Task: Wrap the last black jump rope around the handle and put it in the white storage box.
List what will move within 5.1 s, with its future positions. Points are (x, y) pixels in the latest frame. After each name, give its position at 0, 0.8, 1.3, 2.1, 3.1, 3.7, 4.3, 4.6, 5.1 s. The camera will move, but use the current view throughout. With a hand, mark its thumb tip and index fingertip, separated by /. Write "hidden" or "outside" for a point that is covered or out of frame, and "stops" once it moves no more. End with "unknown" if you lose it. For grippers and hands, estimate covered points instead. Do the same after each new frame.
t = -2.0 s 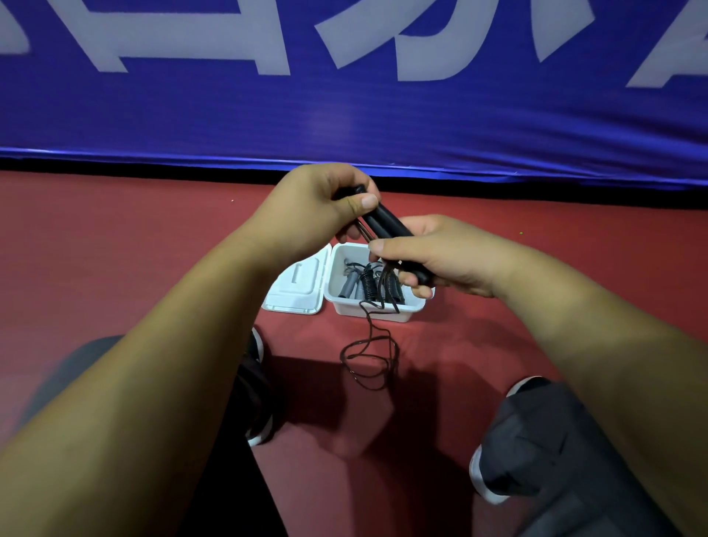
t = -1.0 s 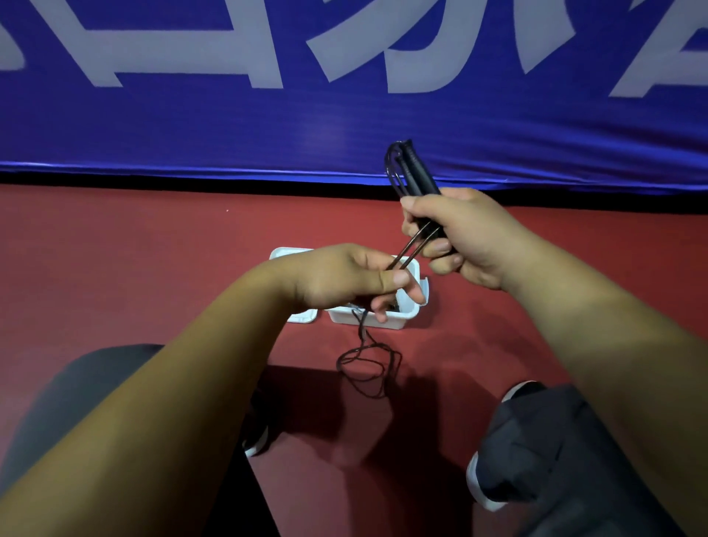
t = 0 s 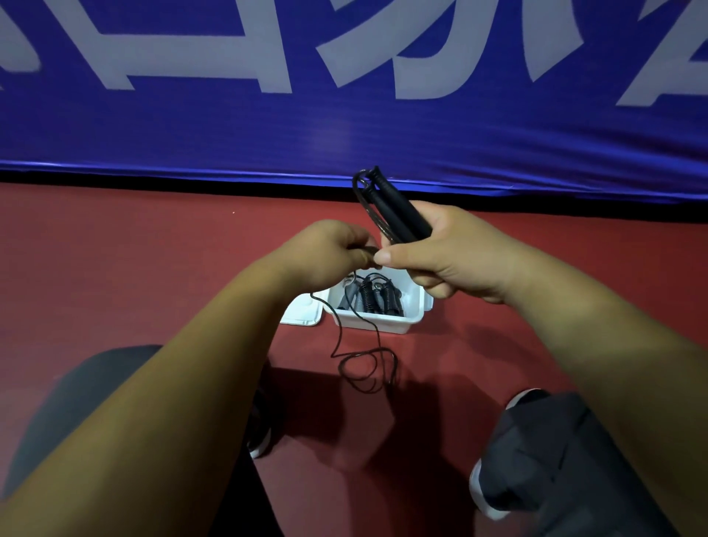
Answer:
black jump rope: (406, 218) (394, 325) (420, 255) (411, 255) (400, 242) (413, 256) (446, 211) (453, 204) (433, 211)
left hand: (368, 255)/(376, 259) (392, 292)/(399, 281) (400, 264)/(393, 270) (381, 227)/(395, 199) (380, 226)/(388, 227) (389, 238)/(394, 245) (424, 283)/(435, 284) (409, 276)/(416, 280) (384, 284)/(390, 292)
right hand: (377, 261)/(389, 243) (404, 371)/(398, 358) (407, 277)/(402, 270) (388, 230)/(376, 267) (385, 248)/(415, 252) (395, 284)/(414, 278) (417, 226)/(427, 225) (429, 208)/(425, 224) (415, 218)/(411, 232)

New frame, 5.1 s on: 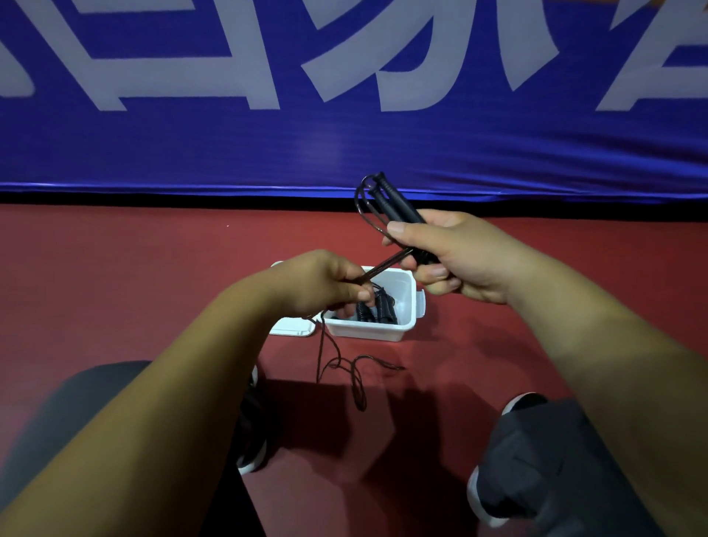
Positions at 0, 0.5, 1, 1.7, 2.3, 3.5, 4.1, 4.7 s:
black jump rope: (409, 221) (385, 296) (381, 332) (388, 253) (385, 261) (391, 268) (392, 272) (386, 266)
left hand: (366, 294)/(372, 301) (356, 268)/(366, 261) (370, 295)/(377, 286) (354, 279)/(358, 295) (342, 222)/(358, 213) (362, 241)/(374, 253) (371, 251)/(378, 257) (364, 251)/(373, 256)
right hand: (391, 229)/(388, 243) (379, 324)/(398, 344) (378, 354)/(388, 353) (372, 270)/(373, 273) (372, 251)/(370, 274) (382, 293)/(380, 293) (385, 301)/(395, 299) (384, 292)/(396, 288)

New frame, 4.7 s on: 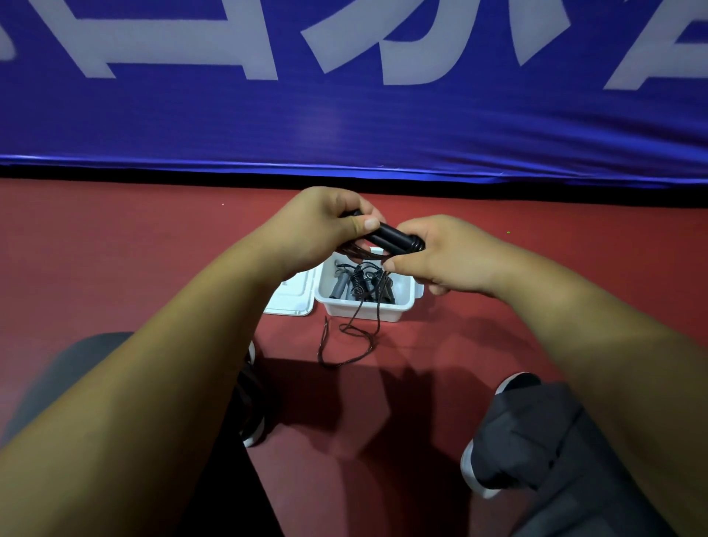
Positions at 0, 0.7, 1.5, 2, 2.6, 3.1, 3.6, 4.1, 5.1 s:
black jump rope: (392, 239) (420, 208) (395, 288) (406, 256) (402, 218) (405, 222) (404, 225) (393, 240) (402, 275)
left hand: (369, 223)/(379, 228) (387, 272)/(413, 255) (364, 259)/(374, 254) (368, 257)/(396, 248) (372, 272)/(367, 269) (376, 271)/(370, 275) (374, 272)/(375, 272) (377, 270)/(379, 265) (391, 258)/(401, 243)
right hand: (389, 266)/(401, 262) (406, 230)/(404, 232) (391, 310)/(405, 308) (395, 271)/(397, 273) (381, 227)/(387, 230) (406, 217)/(401, 227) (395, 229)/(405, 233) (382, 246)/(385, 251) (396, 287)/(399, 285)

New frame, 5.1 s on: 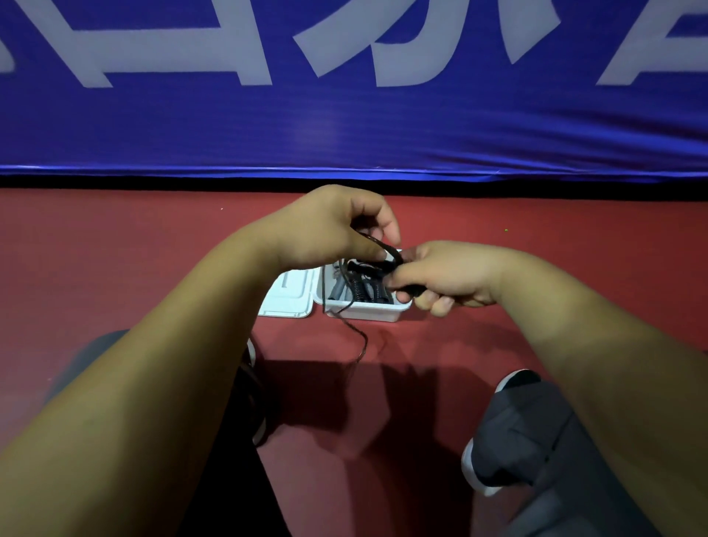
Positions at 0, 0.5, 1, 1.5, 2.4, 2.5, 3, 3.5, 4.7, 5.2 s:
black jump rope: (393, 275) (404, 229) (408, 226) (406, 215) (390, 310) (397, 311) (410, 249) (410, 234) (398, 292) (404, 293)
left hand: (381, 259)/(389, 244) (361, 262)/(365, 265) (368, 221)/(371, 241) (365, 269)/(374, 260) (369, 260)/(369, 248) (367, 259)/(368, 248) (380, 266)/(373, 269) (380, 253)/(375, 261) (359, 271)/(372, 269) (369, 281)/(392, 271)
right hand: (389, 287)/(391, 285) (384, 250)/(391, 241) (403, 199)/(401, 227) (398, 207)/(406, 215) (383, 320)/(389, 328) (384, 317)/(392, 326) (399, 259)/(404, 265) (398, 205)/(399, 231) (382, 291)/(377, 321) (391, 295)/(397, 306)

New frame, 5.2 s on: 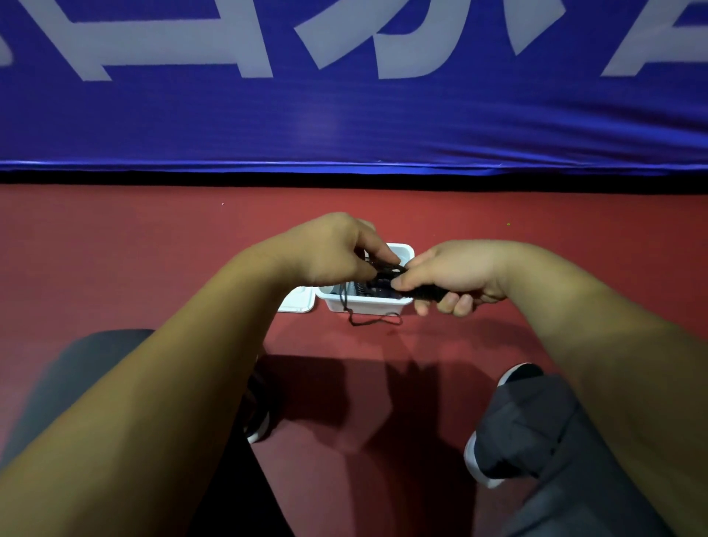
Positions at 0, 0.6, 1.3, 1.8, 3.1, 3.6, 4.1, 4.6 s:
black jump rope: (409, 286) (404, 232) (410, 233) (401, 238) (401, 248) (399, 279) (410, 273) (405, 236)
left hand: (374, 273)/(397, 263) (376, 245)/(372, 260) (370, 216)/(381, 184) (362, 219)/(371, 210) (377, 283)/(380, 293) (366, 264)/(381, 265) (370, 260)/(391, 257) (371, 251)/(366, 273)
right hand: (396, 288)/(402, 299) (386, 209)/(387, 228) (397, 213)/(397, 230) (385, 216)/(382, 232) (385, 233)/(383, 243) (378, 270)/(379, 296) (391, 271)/(392, 281) (388, 218)/(387, 229)

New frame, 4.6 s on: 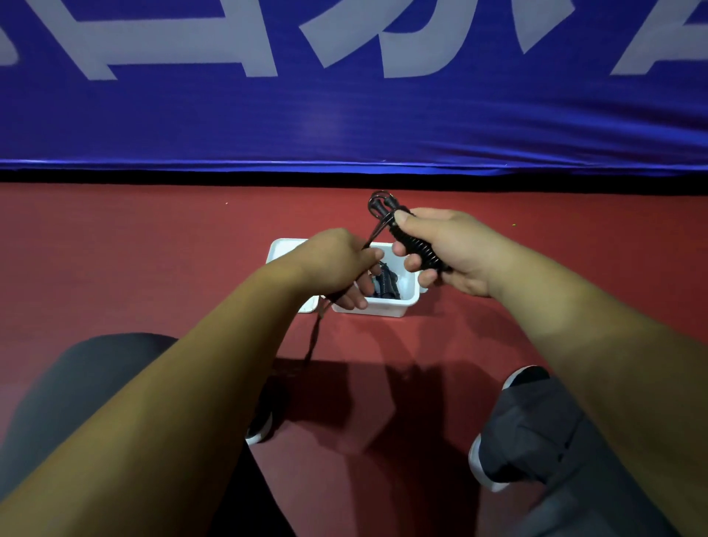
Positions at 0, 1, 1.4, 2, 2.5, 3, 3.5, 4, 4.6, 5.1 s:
black jump rope: (412, 237) (412, 259) (410, 317) (426, 264) (426, 239) (431, 235) (413, 269) (416, 299) (421, 252) (431, 229)
left hand: (376, 252)/(372, 274) (379, 274)/(376, 268) (378, 278)/(393, 269) (376, 269)/(382, 256) (384, 217)/(392, 235) (372, 247)/(384, 242) (362, 275)/(355, 274) (375, 253)/(377, 247) (378, 263)/(367, 251) (380, 217)/(402, 228)
right hand: (394, 219)/(393, 230) (390, 244)/(392, 272) (384, 311)/(378, 346) (406, 246)/(400, 254) (412, 194)/(399, 226) (408, 198)/(404, 221) (378, 240)/(385, 281) (372, 283)/(365, 315) (395, 233)/(399, 241) (415, 186)/(397, 217)

